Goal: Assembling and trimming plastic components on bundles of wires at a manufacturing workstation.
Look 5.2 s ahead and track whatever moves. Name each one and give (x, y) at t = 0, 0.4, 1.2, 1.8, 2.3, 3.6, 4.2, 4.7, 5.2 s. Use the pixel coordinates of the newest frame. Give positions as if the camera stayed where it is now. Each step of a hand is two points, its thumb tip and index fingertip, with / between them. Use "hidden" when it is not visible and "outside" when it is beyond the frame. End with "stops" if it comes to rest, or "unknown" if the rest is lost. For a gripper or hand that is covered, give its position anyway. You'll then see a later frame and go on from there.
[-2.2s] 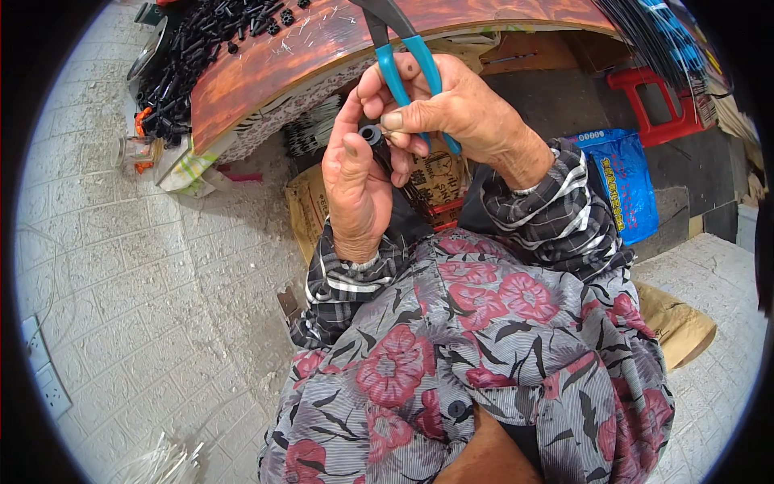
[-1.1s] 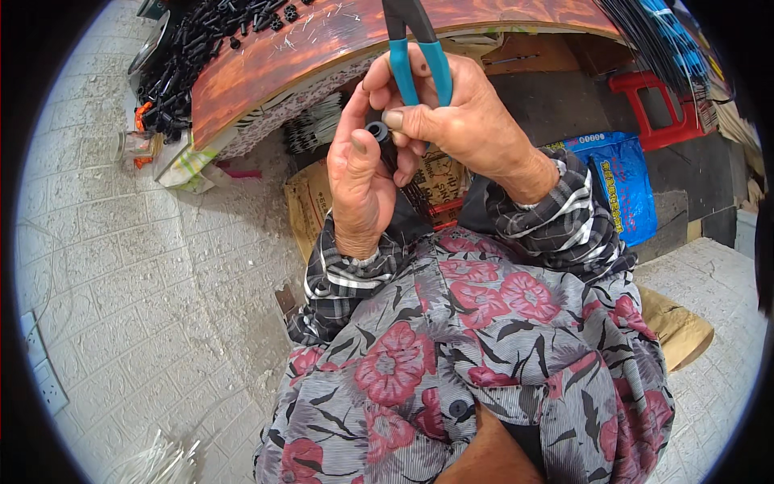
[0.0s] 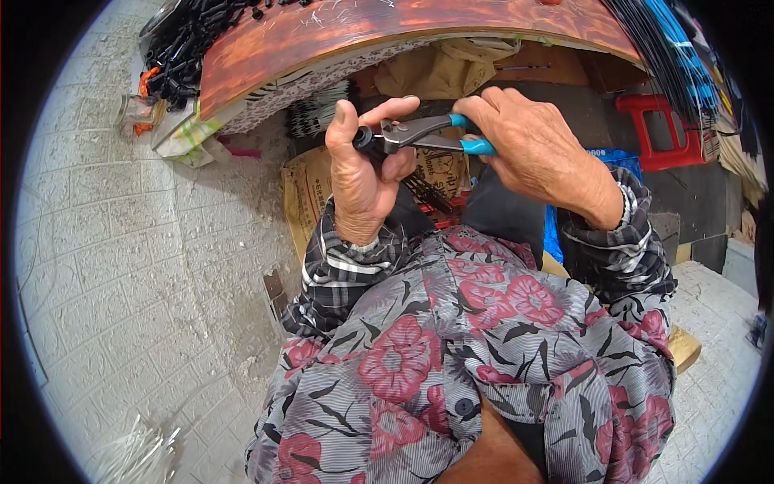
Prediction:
blue-handled cutting pliers: (447, 133) (452, 128) (450, 136) (421, 89) (480, 4) outside stops
black wire bundle with plastic cap: (414, 184) (418, 191) (409, 191) (395, 166) (401, 166) (595, 242) hidden hidden hidden
left hand: (327, 102)/(415, 102) (332, 104)/(417, 106) (318, 106)/(417, 109) (290, 86)/(385, 72) (268, 101)/(338, 90) (471, 82)/(474, 85) (384, 71)/(405, 87) (324, 140)/(341, 153) (318, 154)/(333, 162)
right hand: (490, 140)/(481, 120) (502, 122)/(491, 102) (486, 147)/(493, 124) (455, 91)/(466, 77) (441, 40)/(453, 28) (592, 244)/(589, 243) (554, 174)/(557, 191) outside outside

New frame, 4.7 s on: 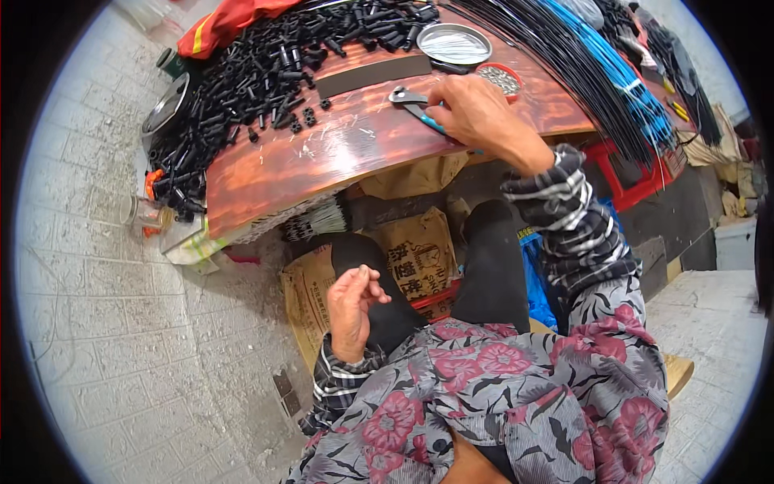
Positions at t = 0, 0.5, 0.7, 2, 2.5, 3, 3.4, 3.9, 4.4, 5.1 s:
loose bunch of long black wires: hidden hidden hidden hidden hidden hidden (616, 28) outside hidden outside
right hand: (430, 107)/(438, 106) (555, 70)/(574, 66) (572, 91)/(588, 86) (560, 76)/(577, 79) (582, 74)/(584, 74) (595, 73)/(596, 71) (627, 40)/(625, 38) (622, 15)/(629, 24) outside (582, 52)/(575, 48)

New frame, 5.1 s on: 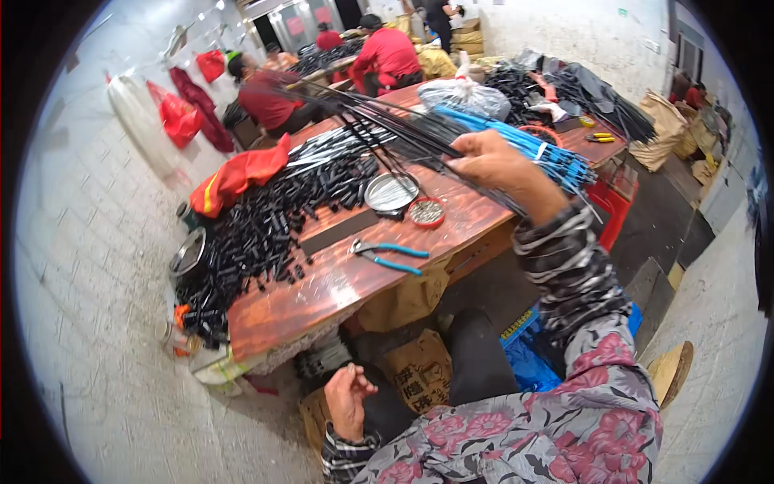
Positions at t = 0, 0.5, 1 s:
loose bunch of long black wires: (393, 127) (276, 231) (269, 287)
left hand: (349, 367)/(361, 372) (385, 376)/(406, 372) (306, 320)/(315, 302)
right hand: (447, 165)/(445, 163) (389, 230)/(406, 221) (385, 297)/(397, 294)

